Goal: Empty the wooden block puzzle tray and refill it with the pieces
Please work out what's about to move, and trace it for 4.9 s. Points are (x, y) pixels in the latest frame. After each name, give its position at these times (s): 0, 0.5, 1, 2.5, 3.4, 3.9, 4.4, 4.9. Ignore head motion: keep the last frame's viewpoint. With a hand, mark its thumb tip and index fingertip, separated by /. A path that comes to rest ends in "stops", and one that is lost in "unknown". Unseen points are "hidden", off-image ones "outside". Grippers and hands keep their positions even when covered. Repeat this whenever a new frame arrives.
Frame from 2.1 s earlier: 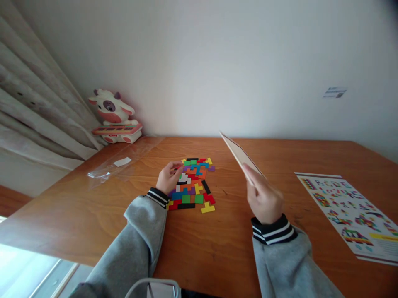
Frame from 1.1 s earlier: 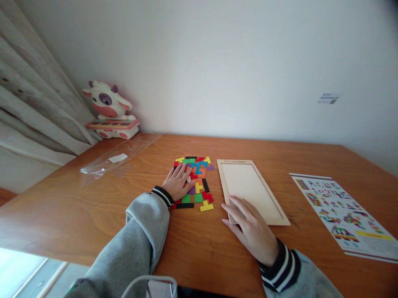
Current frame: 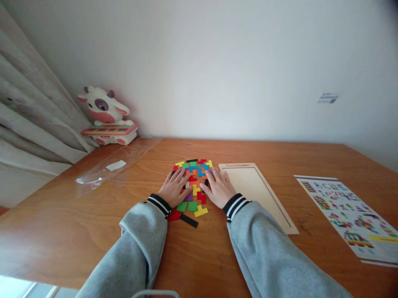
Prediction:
pile of colorful puzzle blocks: (193, 187) (192, 188) (190, 191) (185, 188) (188, 182) stops
left hand: (192, 188)/(190, 175) (193, 190)/(192, 174) (188, 182)/(188, 172) (180, 215)/(181, 182) (185, 186)/(184, 179) (188, 189)/(188, 184) (192, 199)/(195, 188) (193, 200)/(194, 188)
right hand: (201, 185)/(207, 171) (199, 178)/(202, 166) (192, 224)/(194, 181) (193, 201)/(200, 184) (193, 202)/(193, 192) (202, 194)/(202, 185) (202, 197)/(195, 188) (198, 203)/(195, 192)

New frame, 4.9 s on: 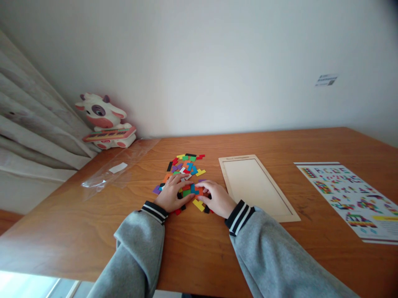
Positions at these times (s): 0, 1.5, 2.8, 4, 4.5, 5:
orange U-shaped block: (200, 190) (221, 185) (237, 209) (234, 214) stops
orange U-shaped block: hidden hidden (173, 179) (171, 179) (167, 174) (224, 176)
left hand: (194, 195)/(194, 183) (170, 180)/(172, 175) (177, 182)/(172, 176) (177, 181)/(171, 175) (175, 176)/(171, 172) (227, 177)/(223, 172)
right hand: (198, 197)/(194, 187) (219, 192)/(217, 180) (229, 206)/(231, 202) (225, 208)/(233, 206) (226, 199)/(230, 198) (230, 194)/(234, 203)

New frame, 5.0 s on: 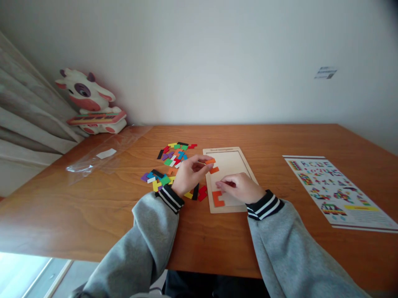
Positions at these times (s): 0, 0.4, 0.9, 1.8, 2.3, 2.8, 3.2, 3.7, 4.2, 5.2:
orange U-shaped block: (211, 165) (218, 173) (238, 173) (246, 175) (246, 183) (246, 190) (249, 189) (250, 195) (252, 201) (252, 201)
left hand: (213, 166)/(211, 161) (221, 176)/(216, 174) (215, 198)/(222, 197) (224, 218)/(226, 198) (224, 213)/(225, 199) (224, 213)/(225, 199) (224, 213)/(225, 199) (224, 214)/(225, 200) (222, 205)/(221, 190) (182, 177)/(180, 169)
right hand: (216, 183)/(220, 191) (219, 180)/(217, 177) (241, 177)/(239, 171) (247, 177)/(245, 167) (252, 184)/(239, 180) (243, 183)/(239, 178) (242, 199)/(241, 187) (242, 198)/(246, 192) (240, 187)/(244, 190) (243, 179)/(245, 184)

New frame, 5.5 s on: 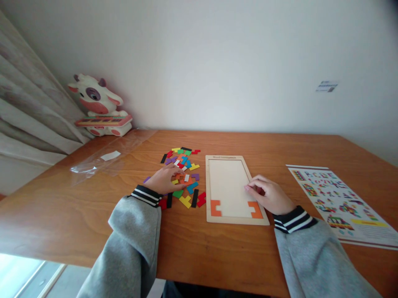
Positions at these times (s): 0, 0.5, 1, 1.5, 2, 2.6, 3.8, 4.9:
orange U-shaped block: (182, 177) (180, 176) (182, 177) (181, 175) (183, 176) (186, 178) (210, 174) (239, 169)
orange U-shaped block: hidden hidden hidden hidden hidden (189, 180) (209, 177) hidden
left hand: (185, 185)/(184, 175) (187, 184)/(185, 175) (186, 181)/(185, 176) (184, 174)/(183, 177) (191, 180)/(187, 175) (191, 184)/(185, 184) (211, 177)/(211, 176) (215, 178)/(217, 175)
right hand: (246, 187)/(248, 192) (245, 187)/(248, 192) (245, 187)/(247, 192) (245, 187)/(247, 192) (246, 187)/(247, 192) (245, 188)/(247, 192) (239, 195)/(231, 179) (239, 168)/(239, 161)

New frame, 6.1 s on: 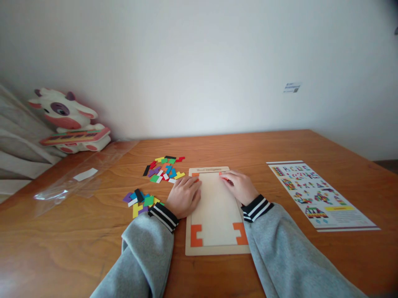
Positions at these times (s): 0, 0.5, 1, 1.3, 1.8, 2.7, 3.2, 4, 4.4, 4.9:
orange U-shaped block: (223, 175) (220, 186) (226, 179) stops
left hand: (199, 191)/(203, 185) (200, 191)/(203, 185) (200, 192)/(203, 184) (200, 191)/(203, 184) (200, 192)/(203, 183) (199, 189)/(193, 175) (197, 187)/(192, 175) (191, 182)/(185, 173) (174, 180)/(177, 174) (177, 180)/(179, 175)
right hand: (224, 178)/(218, 180) (215, 186)/(212, 182) (222, 178)/(221, 174) (222, 176)/(223, 174) (222, 176)/(224, 174) (223, 176)/(224, 173) (224, 175)/(224, 174) stops

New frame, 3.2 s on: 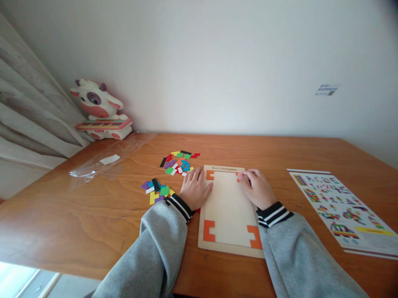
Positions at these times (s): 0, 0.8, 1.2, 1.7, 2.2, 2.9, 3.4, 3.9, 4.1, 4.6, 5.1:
purple puzzle block: hidden hidden (196, 180) (196, 180) (196, 180) (198, 181) (197, 180) (203, 178) (215, 190) (224, 203) (217, 232)
left hand: (211, 184)/(206, 172) (206, 178)/(200, 169) (189, 174)/(191, 169) (192, 175)/(193, 170) (192, 176)/(194, 171) (199, 180)/(201, 175) (201, 184)/(202, 178) (211, 184)/(207, 176) (221, 195)/(215, 182) (218, 202)/(217, 195) (217, 214)/(220, 209)
right hand: (240, 176)/(240, 175) (240, 177)/(240, 175) (241, 174)/(241, 174) (240, 174)/(240, 175) (240, 175)/(240, 175) (240, 175)/(241, 174) (242, 172)/(242, 175) (241, 177)/(240, 177) (224, 193)/(222, 190) (226, 204)/(226, 203) (217, 232)/(214, 228)

